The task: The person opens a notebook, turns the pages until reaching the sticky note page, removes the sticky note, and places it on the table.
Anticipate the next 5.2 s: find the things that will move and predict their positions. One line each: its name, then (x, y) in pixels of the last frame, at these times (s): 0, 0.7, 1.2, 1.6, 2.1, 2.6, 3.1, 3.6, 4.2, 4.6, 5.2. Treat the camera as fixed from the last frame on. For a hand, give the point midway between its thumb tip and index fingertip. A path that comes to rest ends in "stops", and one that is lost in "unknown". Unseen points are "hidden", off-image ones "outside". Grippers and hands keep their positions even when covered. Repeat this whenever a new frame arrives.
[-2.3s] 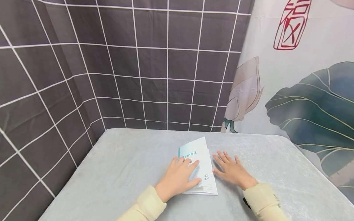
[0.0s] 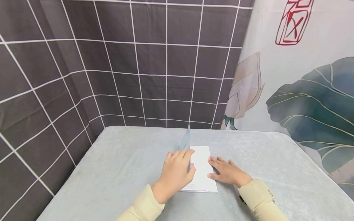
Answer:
white notebook with teal spine: (198, 168) (193, 168) (187, 166) (181, 165) (178, 165) (177, 166) (178, 167) (178, 167) (178, 166) (179, 160) (180, 161)
left hand: (195, 159) (180, 153) (168, 149) (158, 146) (153, 151) (154, 155) (155, 160) (155, 161) (171, 161) (190, 178) (193, 182)
right hand: (211, 169) (211, 169) (209, 168) (207, 170) (207, 176) stops

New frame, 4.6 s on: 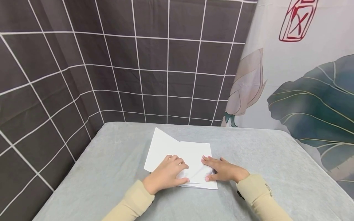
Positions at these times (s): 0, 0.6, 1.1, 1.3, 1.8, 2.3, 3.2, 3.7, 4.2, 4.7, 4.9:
left hand: (190, 175) (194, 179) (191, 179) (190, 179) (191, 177) (189, 174) (176, 153) (164, 150) (156, 146) (152, 148) (150, 152)

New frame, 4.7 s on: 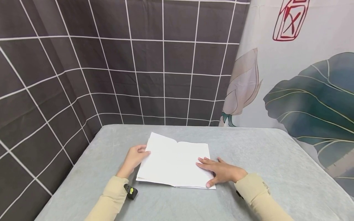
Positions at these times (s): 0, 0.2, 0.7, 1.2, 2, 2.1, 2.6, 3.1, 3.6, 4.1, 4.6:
left hand: (149, 150) (148, 153) (147, 155) (147, 155) (146, 151) (146, 151) (155, 147) (179, 164) (193, 178) stops

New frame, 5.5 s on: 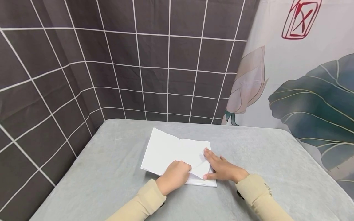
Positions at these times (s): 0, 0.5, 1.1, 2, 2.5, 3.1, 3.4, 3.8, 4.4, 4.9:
left hand: (191, 173) (189, 173) (183, 167) (171, 146) (167, 143) (160, 142) (155, 144) (150, 148) (149, 150) (148, 149)

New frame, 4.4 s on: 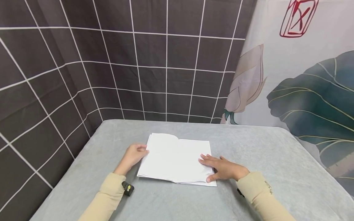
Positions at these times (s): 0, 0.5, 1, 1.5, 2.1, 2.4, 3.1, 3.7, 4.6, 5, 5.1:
left hand: (148, 150) (147, 150) (146, 146) (151, 144) (171, 158) (185, 168) (199, 178) (199, 180) (197, 176) (195, 176) (194, 176)

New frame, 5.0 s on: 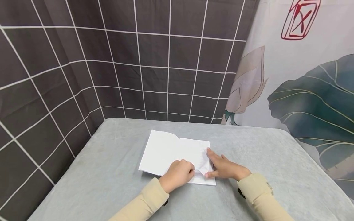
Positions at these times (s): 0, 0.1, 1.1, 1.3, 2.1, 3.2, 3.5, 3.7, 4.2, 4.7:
left hand: (195, 175) (194, 174) (181, 158) (179, 151) (169, 148) (151, 152) (149, 155) (148, 157) (148, 161) (147, 161)
right hand: (209, 163) (210, 162) (210, 164) (209, 165) (207, 165) (205, 171) stops

